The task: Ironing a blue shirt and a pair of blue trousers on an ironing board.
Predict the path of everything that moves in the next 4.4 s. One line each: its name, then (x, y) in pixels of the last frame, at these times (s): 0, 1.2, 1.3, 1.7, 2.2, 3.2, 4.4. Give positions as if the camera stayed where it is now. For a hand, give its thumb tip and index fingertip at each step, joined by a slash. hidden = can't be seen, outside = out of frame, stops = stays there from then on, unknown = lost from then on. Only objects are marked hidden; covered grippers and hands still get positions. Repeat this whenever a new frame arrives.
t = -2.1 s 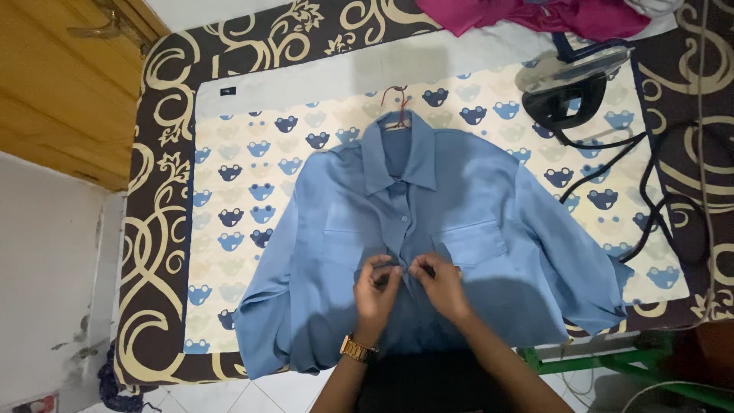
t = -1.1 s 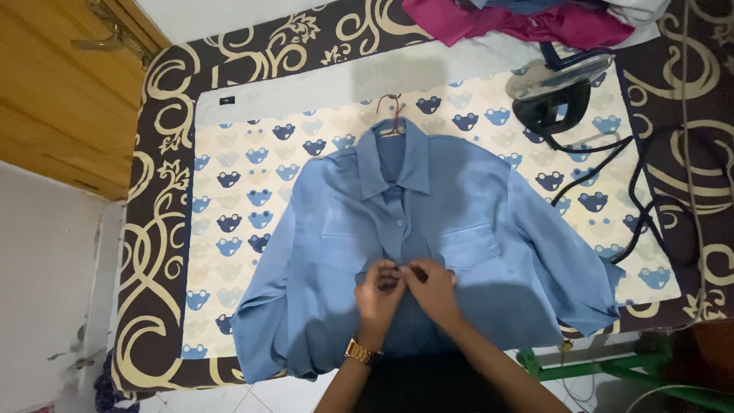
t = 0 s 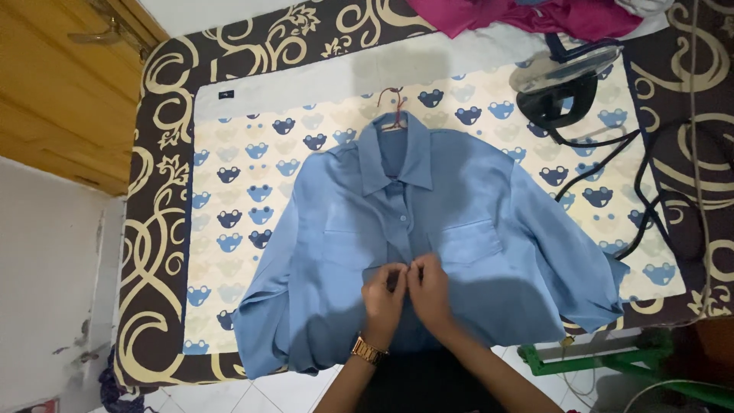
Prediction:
blue shirt on a wire hanger: (411, 247) (400, 235) (399, 209) (392, 183) (402, 197) stops
left hand: (405, 270)/(402, 268) (323, 131)/(324, 137) (318, 102)/(318, 105) (325, 126)/(325, 104) (267, 232)/(234, 222) (295, 292)/(276, 292) (391, 227)/(389, 226)
right hand: (412, 264)/(417, 267) (448, 122)/(437, 120) (443, 82)/(439, 79) (430, 116)/(425, 94) (537, 210)/(535, 204) (516, 243)/(547, 237) (400, 226)/(406, 228)

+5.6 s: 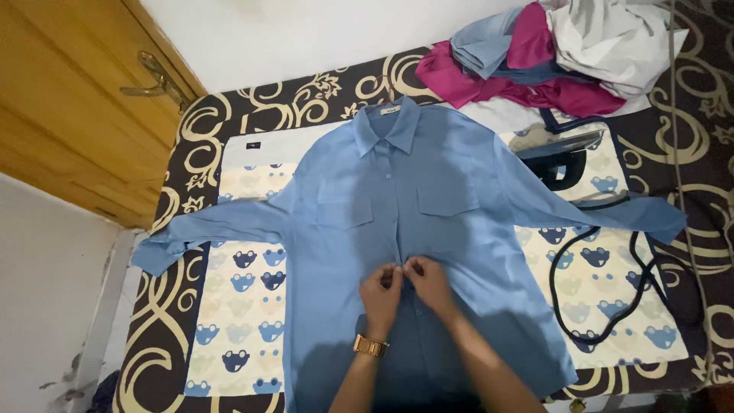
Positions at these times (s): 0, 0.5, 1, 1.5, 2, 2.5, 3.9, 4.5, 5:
left hand: (398, 268)/(395, 266) (394, 267)/(394, 267) (391, 266)/(397, 271) (401, 270)/(399, 269) (403, 270)/(399, 267) (403, 268)/(399, 267) (399, 265)/(396, 268) (411, 316)/(393, 304) (406, 304)/(393, 303)
right hand: (406, 264)/(408, 271) (406, 262)/(407, 267) (404, 265)/(405, 270) (404, 263)/(403, 267) (407, 264)/(408, 266) (411, 263)/(410, 264) (409, 260)/(409, 264) (422, 309)/(421, 307) (427, 320)/(428, 317)

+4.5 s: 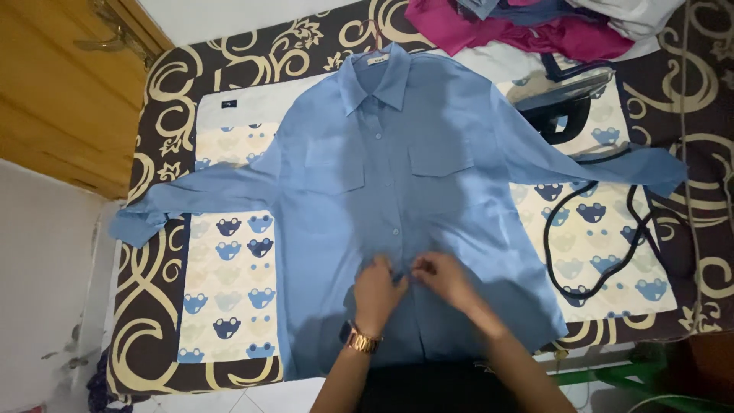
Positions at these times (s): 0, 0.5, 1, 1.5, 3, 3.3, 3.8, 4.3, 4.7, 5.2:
left hand: (406, 278)/(387, 268) (401, 267)/(387, 266) (396, 285)/(392, 282) stops
right hand: (417, 271)/(416, 269) (422, 282)/(423, 278) (403, 282)/(408, 279) (412, 278)/(415, 276) (406, 284)/(406, 284) (400, 285)/(404, 286) (407, 287)/(409, 287) (408, 286)/(408, 286) stops

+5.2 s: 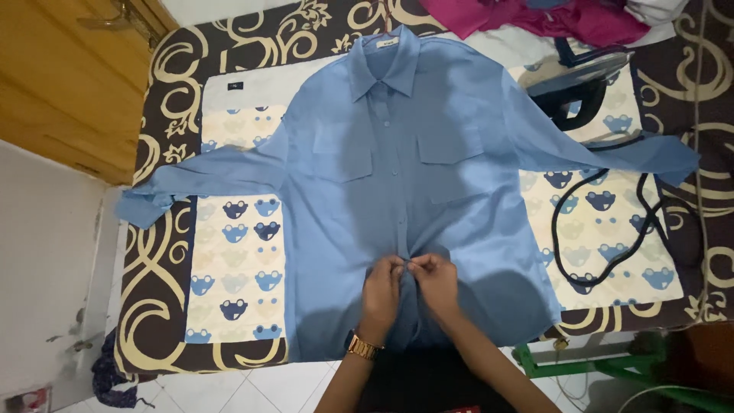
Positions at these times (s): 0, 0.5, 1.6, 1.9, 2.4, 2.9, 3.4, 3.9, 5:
blue shirt on a wire hanger: (404, 195) (403, 195) (400, 194) (394, 190) (395, 181) (392, 168) (435, 157) (554, 231) outside
left hand: (398, 266)/(398, 262) (401, 268)/(399, 262) (371, 252)/(364, 248) (280, 242)/(259, 231) (331, 88)/(327, 75) (359, 47)/(340, 42) outside (690, 10)/outside outside
right hand: (409, 265)/(410, 263) (412, 262)/(413, 260) (444, 241)/(446, 234) (505, 226)/(515, 206) (433, 60)/(435, 60) (416, 43)/(410, 29) outside outside outside

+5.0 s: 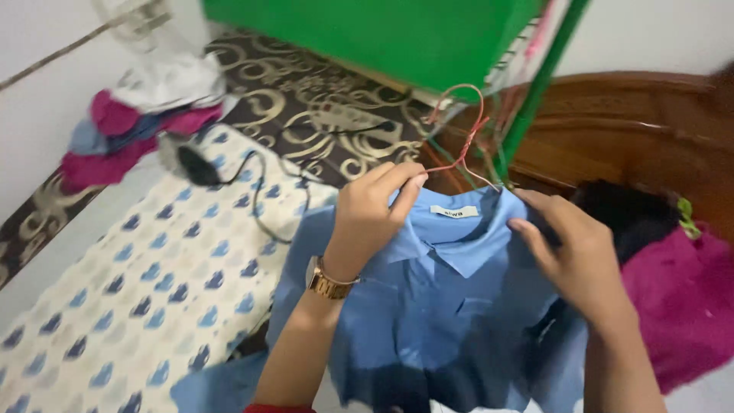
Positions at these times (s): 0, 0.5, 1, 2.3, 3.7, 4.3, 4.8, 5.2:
blue shirt on a wire hanger: (436, 310) (434, 257) (422, 248) hidden hidden hidden hidden hidden
blue trousers: (97, 138) (97, 138) (97, 138) (97, 138) outside outside outside outside
magenta garment: (120, 158) (120, 158) (120, 158) (120, 158) outside outside stops
left hand: (421, 177)/(421, 171) (372, 182)/(367, 182) (344, 214)/(337, 207) (164, 379)/(170, 370) outside/(9, 348) (1, 410)/(0, 396) outside outside
right hand: (511, 228)/(516, 197) (494, 198)/(491, 176) (471, 209)/(462, 185) (64, 282)/(50, 278) (7, 310)/outside outside outside/(109, 358) (155, 370)/(136, 358)

